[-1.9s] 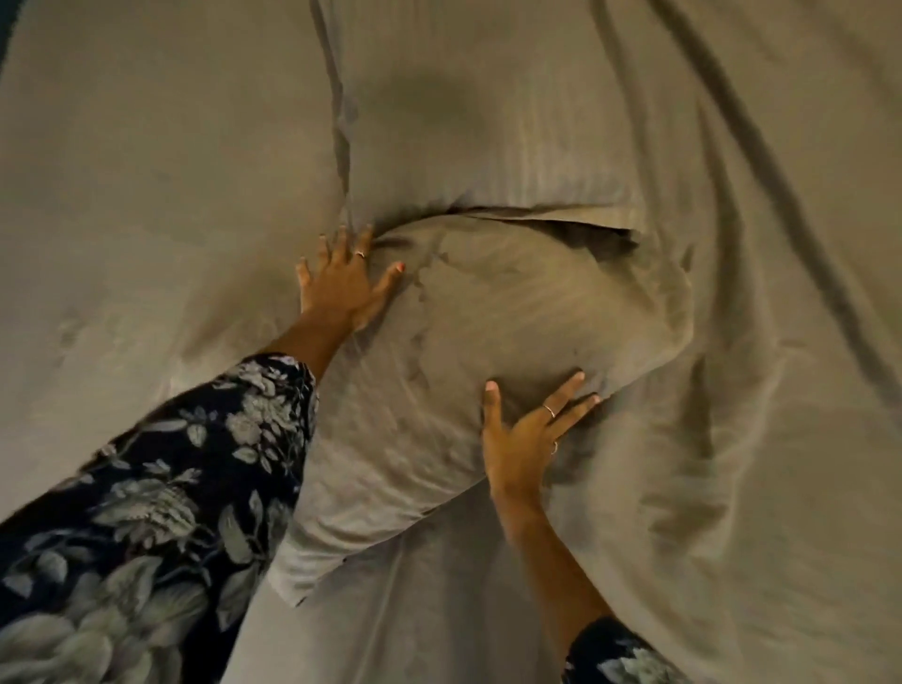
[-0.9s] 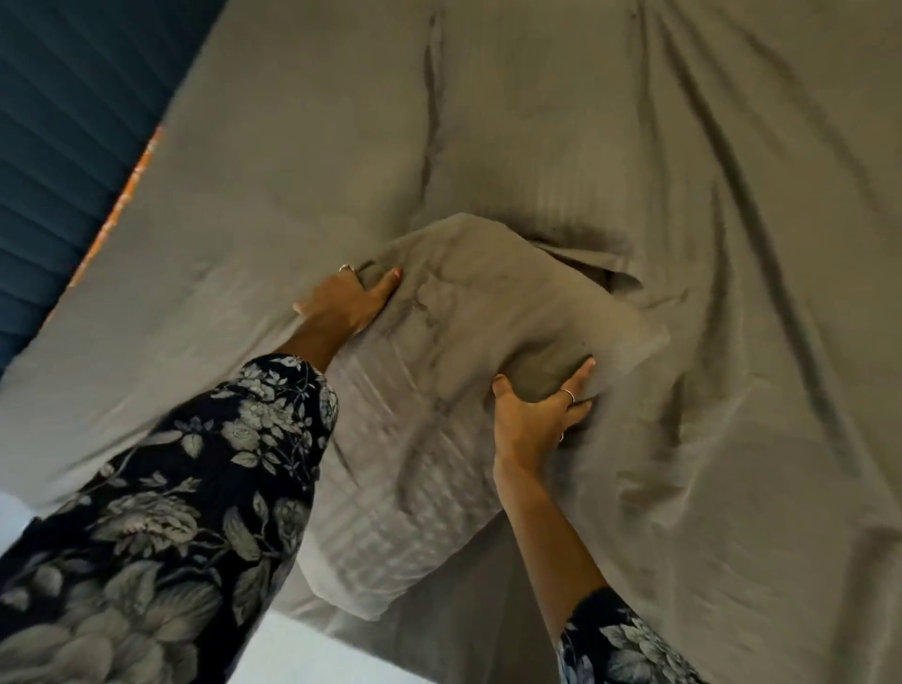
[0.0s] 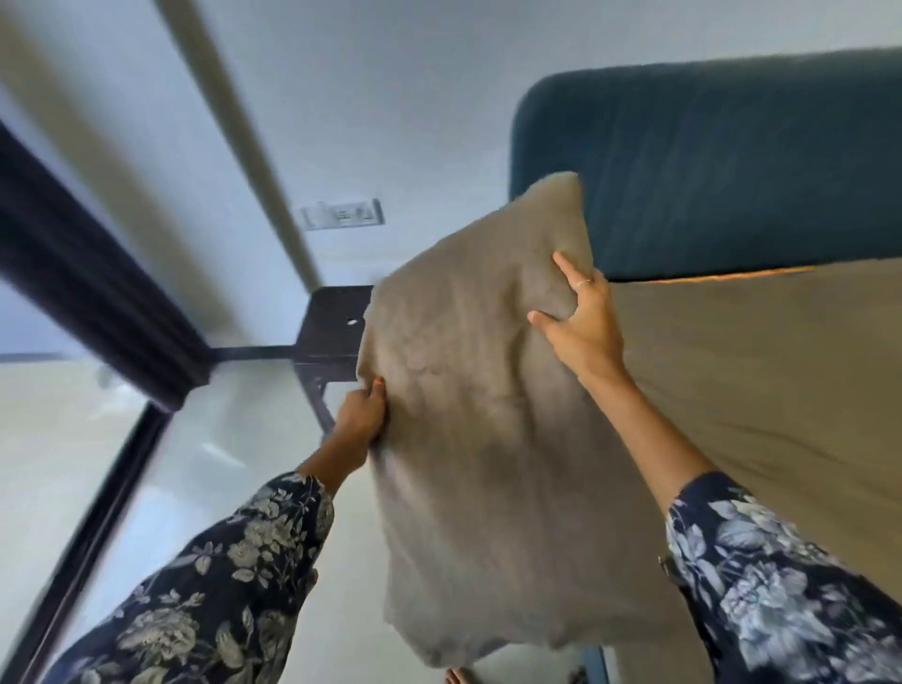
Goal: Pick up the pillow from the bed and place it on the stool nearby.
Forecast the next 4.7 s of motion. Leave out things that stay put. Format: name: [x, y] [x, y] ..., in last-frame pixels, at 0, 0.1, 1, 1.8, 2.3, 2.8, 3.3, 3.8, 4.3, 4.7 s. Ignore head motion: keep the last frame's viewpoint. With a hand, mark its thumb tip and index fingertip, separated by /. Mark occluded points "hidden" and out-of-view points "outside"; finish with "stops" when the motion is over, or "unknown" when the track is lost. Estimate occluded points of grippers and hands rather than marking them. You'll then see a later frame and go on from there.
plain gray pillow: [500, 437] [454, 423] [334, 301] [335, 308] stops
left hand: [378, 378]/[373, 397] [327, 390]/[332, 412] [284, 329]/[296, 327] [312, 309]/[292, 318] [332, 287]/[327, 264] [532, 298]/[546, 258] [874, 452]/[890, 410] outside outside outside
right hand: [529, 311]/[559, 251] [459, 292]/[473, 230] [297, 244]/[277, 224] [315, 305]/[306, 291] [380, 285]/[388, 268] [561, 337]/[587, 314] outside outside outside outside

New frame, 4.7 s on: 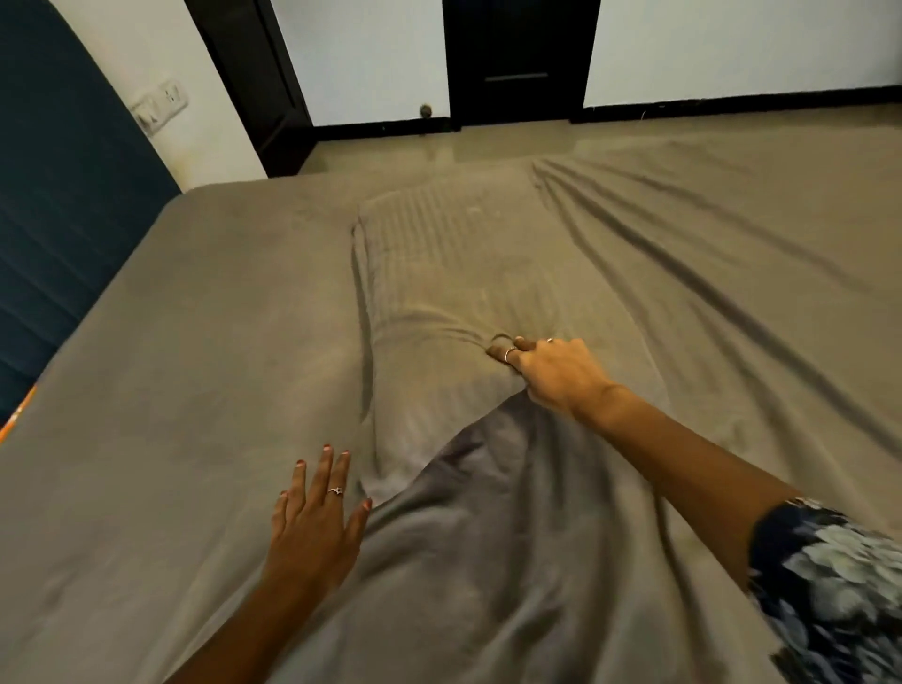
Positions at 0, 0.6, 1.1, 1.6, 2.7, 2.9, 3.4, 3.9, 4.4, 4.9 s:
striped gray pillow: [486, 310] outside [497, 655] [517, 655] hidden hidden hidden hidden hidden hidden
left hand: [369, 493]/[337, 443] outside/[274, 646] [391, 589]/[341, 548] [394, 563]/[357, 541] unknown
right hand: [523, 361]/[489, 338] outside [546, 633]/[569, 551] [579, 532]/[624, 488] unknown

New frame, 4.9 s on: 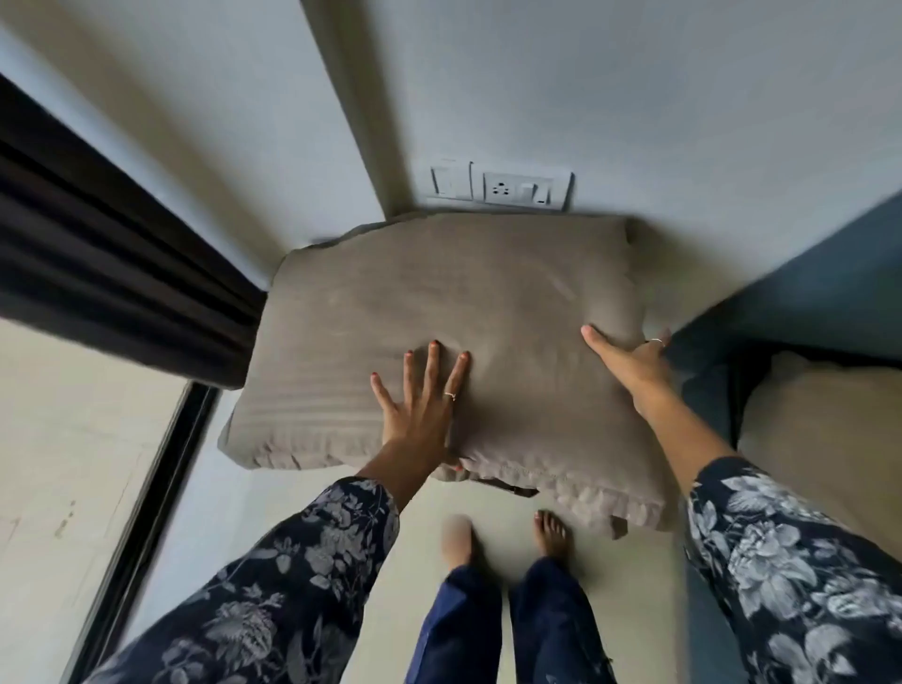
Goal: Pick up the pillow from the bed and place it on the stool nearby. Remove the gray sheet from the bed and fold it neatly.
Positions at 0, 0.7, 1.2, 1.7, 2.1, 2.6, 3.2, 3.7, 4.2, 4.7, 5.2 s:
striped gray pillow: [458, 353] [483, 304] [458, 354] [481, 298] stops
gray bed sheet: [832, 430] [832, 430] [832, 430] [832, 430] [832, 430] [832, 430] [832, 430] [832, 430] outside outside outside
left hand: [468, 460]/[459, 348] [450, 387]/[473, 329] [509, 500]/[535, 397] [661, 490]/[661, 404] [807, 513]/[865, 451] [870, 562]/outside [826, 463]/[827, 416] [779, 442]/[772, 407] [768, 440]/[764, 404] [825, 498]/[873, 463] outside
right hand: [584, 327]/[663, 330] [668, 291]/[687, 295] [669, 405]/[699, 393] [761, 437]/[780, 403] outside outside [886, 499]/[883, 484] [798, 444]/[803, 450] [794, 453]/[787, 448] [899, 508]/[882, 516] outside

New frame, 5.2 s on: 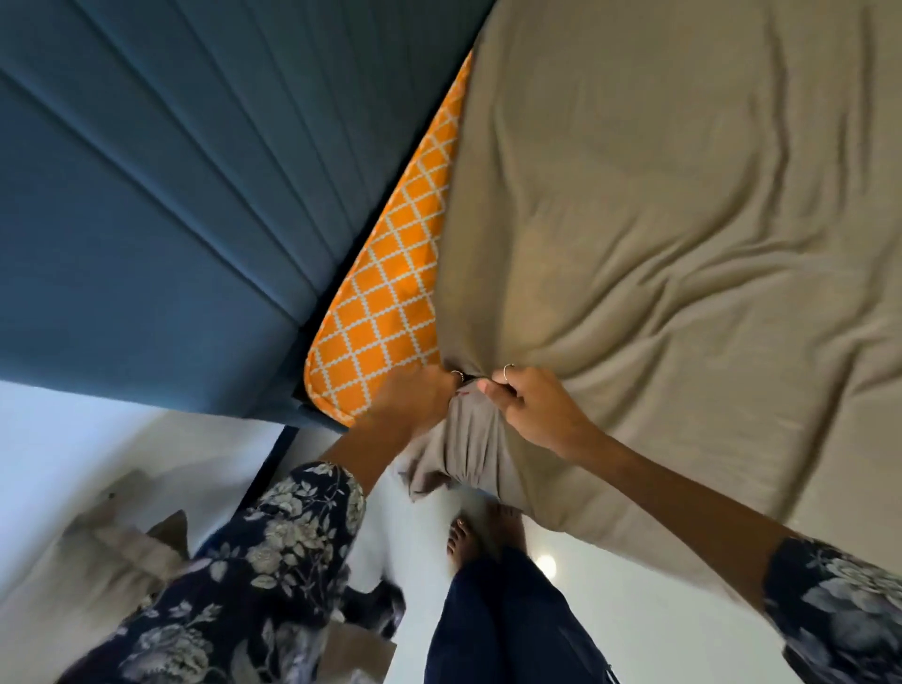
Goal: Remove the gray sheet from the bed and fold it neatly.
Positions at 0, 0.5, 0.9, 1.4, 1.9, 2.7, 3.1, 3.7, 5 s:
gray bed sheet: [691, 296] hidden outside outside outside outside outside outside outside
left hand: [449, 378]/[455, 377] [760, 200]/[755, 198] outside outside outside unknown
right hand: [481, 380]/[511, 401] [827, 196]/[860, 252] outside outside outside unknown

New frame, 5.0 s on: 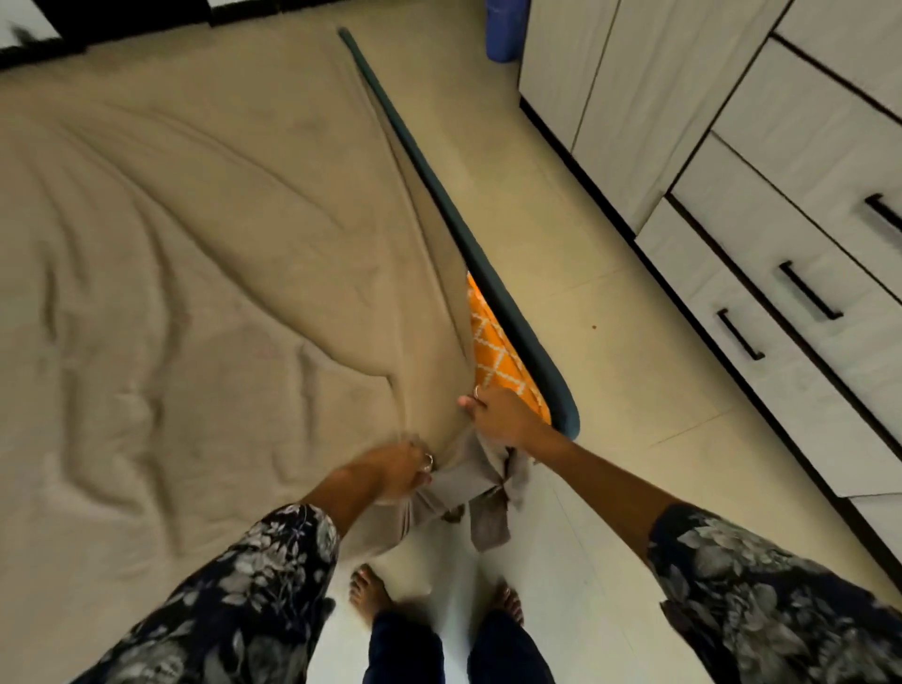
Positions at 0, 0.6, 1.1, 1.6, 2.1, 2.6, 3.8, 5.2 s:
gray bed sheet: [225, 310] outside outside outside [66, 307] [66, 307] [66, 307] [238, 38]
left hand: [428, 468]/[423, 472] [96, 294]/[88, 326] outside [70, 328]/[74, 337] [364, 233]/[353, 254] [472, 178]/[451, 176] outside [366, 58]/[355, 56]
right hand: [462, 400]/[477, 422] [179, 202]/[171, 216] [87, 311]/[98, 286] [163, 306]/[174, 301] [448, 211]/[437, 207] [552, 152]/[535, 142] outside [336, 43]/[337, 51]

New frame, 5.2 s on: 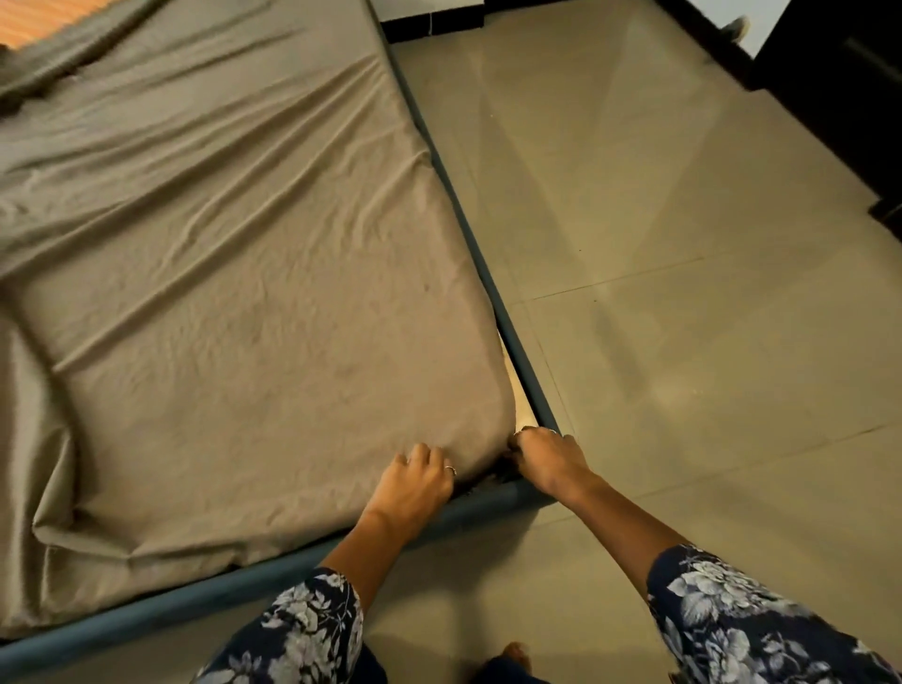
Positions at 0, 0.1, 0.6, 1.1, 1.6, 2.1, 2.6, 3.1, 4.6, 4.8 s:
gray bed sheet: [211, 254] [202, 254] outside outside [162, 229] [162, 229] [188, 228] [127, 172] [173, 52] [173, 52]
left hand: [403, 535]/[411, 503] [430, 497]/[432, 483] [293, 257]/[297, 270] outside [195, 326]/[192, 308] [417, 385]/[405, 275] [500, 367]/[435, 314] [330, 210]/[330, 237] outside outside
right hand: [515, 449]/[513, 450] [520, 448]/[512, 452] [432, 267]/[431, 287] outside [196, 178]/[199, 194] [468, 327]/[522, 324] [455, 307]/[455, 313] [358, 130]/[360, 155] outside outside

